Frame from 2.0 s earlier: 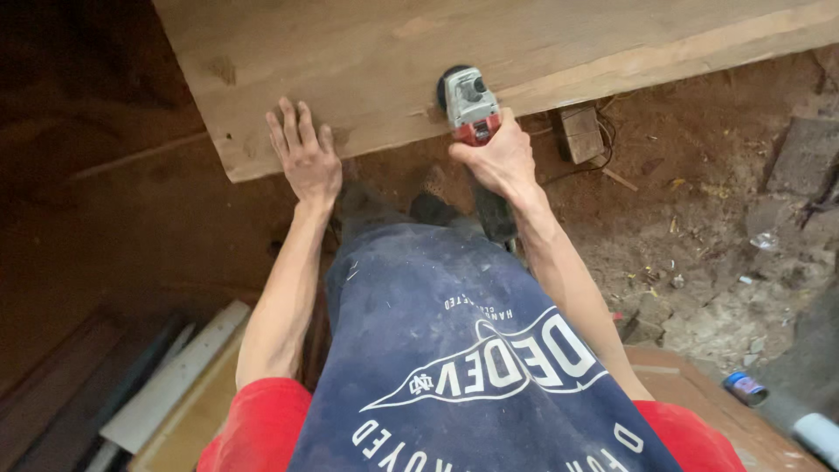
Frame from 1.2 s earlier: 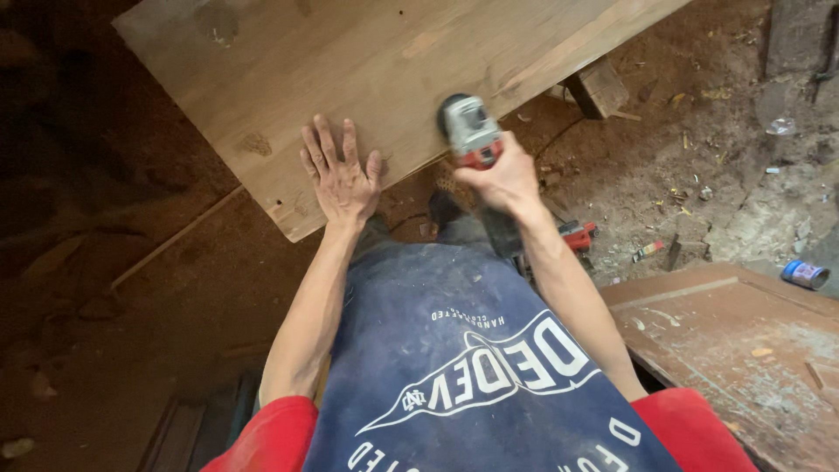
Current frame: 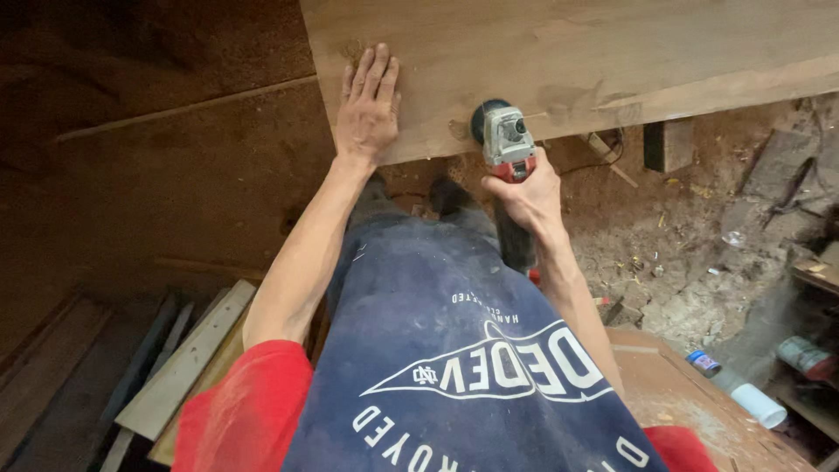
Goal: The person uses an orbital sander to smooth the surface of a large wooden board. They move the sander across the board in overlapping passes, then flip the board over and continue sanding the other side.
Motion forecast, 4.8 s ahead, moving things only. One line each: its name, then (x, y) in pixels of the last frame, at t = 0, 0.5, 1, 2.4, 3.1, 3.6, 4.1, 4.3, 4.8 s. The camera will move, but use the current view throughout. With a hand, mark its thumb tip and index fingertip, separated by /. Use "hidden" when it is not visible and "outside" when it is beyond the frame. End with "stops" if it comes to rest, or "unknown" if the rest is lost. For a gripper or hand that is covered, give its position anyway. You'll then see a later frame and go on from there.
gray and red corded power sander: (514, 173) (484, 176) (499, 155) (393, 128) (356, 115) (370, 64) (370, 78) (362, 99) (352, 94)
left hand: (398, 93)/(393, 57) (400, 94)/(396, 57) (397, 84)/(393, 48) (281, 132)/(276, 121) (292, 107)/(281, 94) (326, 93)/(333, 101) (320, 95)/(334, 100) stops
right hand: (483, 179)/(512, 155) (464, 185)/(493, 159) (473, 165)/(505, 136) (362, 149)/(388, 113) (335, 139)/(359, 91) (343, 83)/(356, 54) (340, 100)/(364, 69) (340, 119)/(363, 77) (335, 118)/(349, 85)

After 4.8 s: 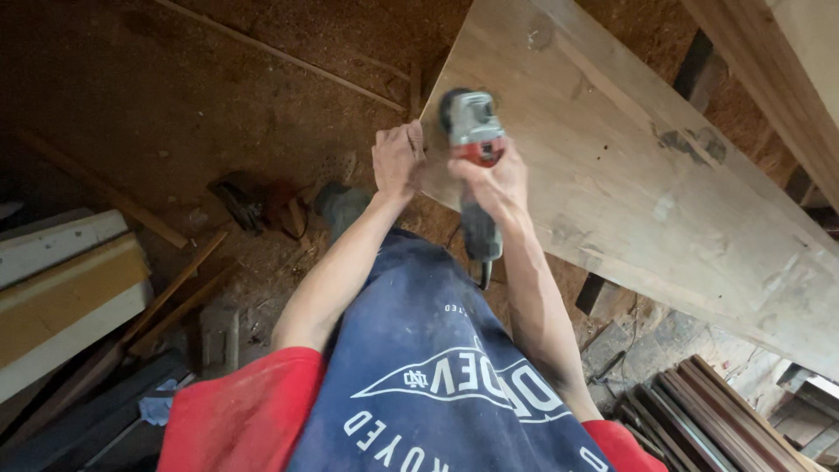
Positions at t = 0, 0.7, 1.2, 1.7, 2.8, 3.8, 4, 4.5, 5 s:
gray and red corded power sander: (480, 157) (490, 167) (477, 154) (592, 94) (567, 75) (596, 93) (567, 82) (562, 75) (548, 105)
left hand: (418, 126)/(415, 137) (404, 120)/(409, 129) (406, 121)/(408, 137) (424, 125)/(411, 126) (433, 134)/(411, 124) (463, 96)/(425, 75) (468, 95)/(427, 72) (468, 95)/(430, 72) (470, 93)/(437, 74)
right hand: (458, 167)/(475, 147) (464, 173)/(485, 154) (455, 163)/(477, 138) (571, 83)/(578, 70) (541, 73)/(551, 58) (572, 89)/(584, 78) (547, 80)/(577, 70) (536, 74)/(552, 63) (525, 108)/(546, 95)

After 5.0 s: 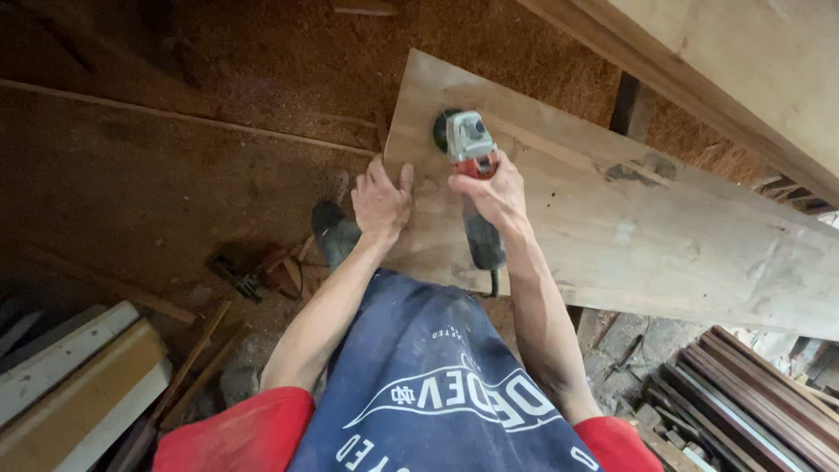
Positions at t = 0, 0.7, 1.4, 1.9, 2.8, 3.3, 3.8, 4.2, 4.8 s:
gray and red corded power sander: (477, 173) (498, 141) (523, 166) (478, 173) (539, 202) (537, 210) (547, 214) (528, 192) (538, 202)
left hand: (410, 170)/(377, 158) (392, 162)/(381, 151) (414, 171)/(377, 162) stops
right hand: (456, 180)/(474, 163) (475, 142)/(486, 129) (499, 164)/(508, 151) (462, 180)/(484, 164) (524, 201)/(534, 192) (516, 210)/(531, 198) (532, 211)/(547, 202) (514, 192)/(530, 181) (519, 195)/(530, 184)

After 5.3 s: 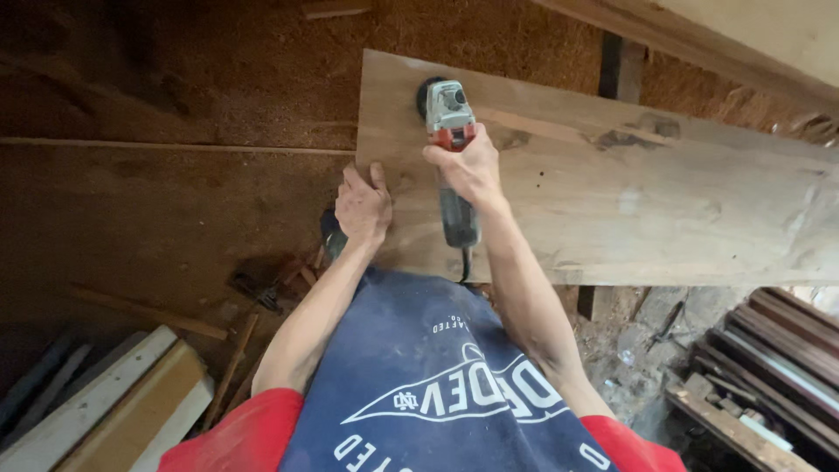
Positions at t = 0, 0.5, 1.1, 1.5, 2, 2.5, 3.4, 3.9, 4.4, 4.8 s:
gray and red corded power sander: (454, 144) (438, 137) (558, 159) (621, 198) (607, 201) (467, 193) (454, 260) (549, 274) (576, 259) (536, 240)
left hand: (377, 165)/(354, 168) (375, 166)/(360, 166) (386, 168)/(344, 154) (379, 171)/(340, 161) (378, 167)/(339, 160) (374, 165)/(358, 157) (325, 173)/(326, 167) (434, 198)/(424, 164) (432, 197)/(422, 161) (428, 194)/(422, 162)
right hand: (427, 149)/(446, 133) (411, 148)/(435, 124) (535, 158)/(546, 146) (605, 192)/(614, 186) (594, 194)/(601, 191) (452, 207)/(476, 186) (442, 273)/(458, 232) (532, 277)/(551, 260) (563, 261)/(576, 247) (524, 244)/(543, 231)

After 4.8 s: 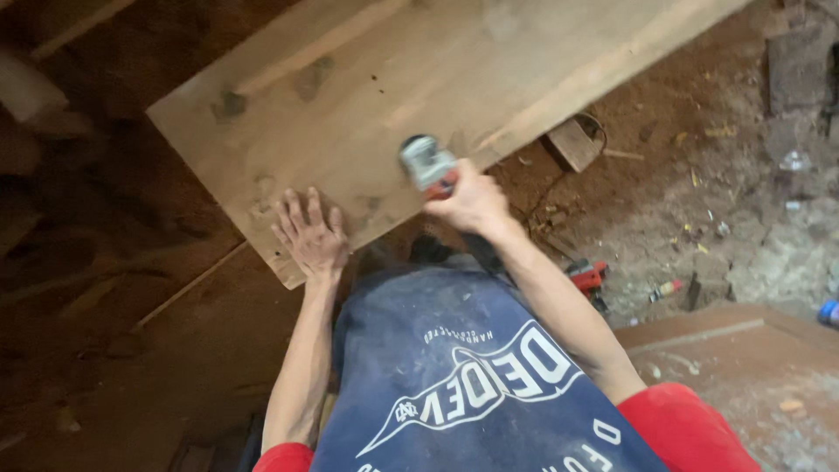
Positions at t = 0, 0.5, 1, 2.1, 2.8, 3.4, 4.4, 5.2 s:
gray and red corded power sander: (446, 190) (436, 106) (278, 132) (521, 128) (465, 240) (559, 186) (459, 241) (433, 150)
left hand: (336, 211)/(311, 190) (347, 205)/(311, 174) (310, 202)/(278, 190) (340, 195)/(304, 159) (339, 195)/(304, 160) (333, 195)/(302, 160) (340, 192)/(306, 159) (334, 167)/(302, 133)
right hand: (429, 206)/(454, 173) (415, 117)/(425, 99) (262, 158)/(290, 115) (497, 142)/(514, 124) (449, 258)/(475, 226) (537, 200)/(562, 182) (445, 260)/(473, 234) (412, 168)/(424, 149)

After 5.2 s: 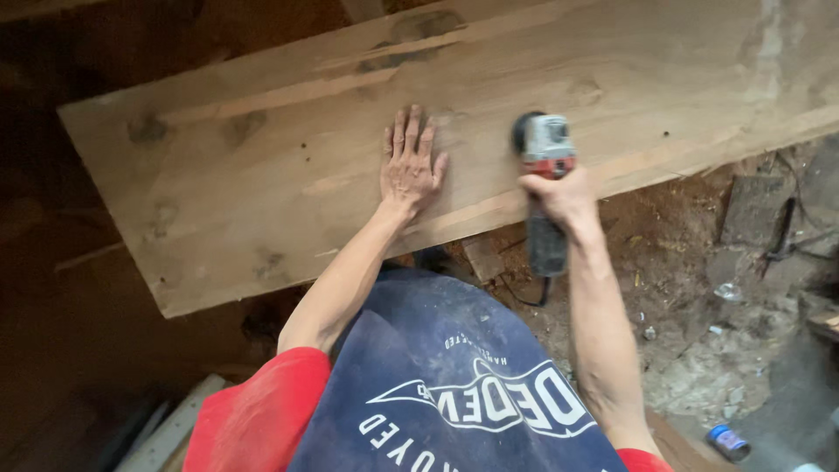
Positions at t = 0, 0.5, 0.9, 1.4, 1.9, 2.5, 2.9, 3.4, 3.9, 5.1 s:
gray and red corded power sander: (548, 174) (405, 134) (311, 182) (332, 238) (340, 199) (205, 243) (229, 263) (286, 251) (222, 259) (518, 232)
left hand: (444, 159)/(430, 119) (388, 191)/(353, 159) (272, 214)/(248, 194) (224, 230)/(207, 214) (234, 227)/(215, 211) (191, 309)/(176, 303) (199, 311)/(186, 306) (214, 294)/(202, 289) (236, 302)/(224, 299) (368, 228)/(352, 195)
right hand: (525, 182)/(537, 171) (386, 153)/(397, 136) (296, 204)/(321, 168) (322, 257)/(343, 224) (319, 216)/(342, 190) (198, 268)/(219, 227) (224, 289)/(241, 245) (272, 273)/(287, 240) (217, 286)/(238, 244) (493, 235)/(507, 235)

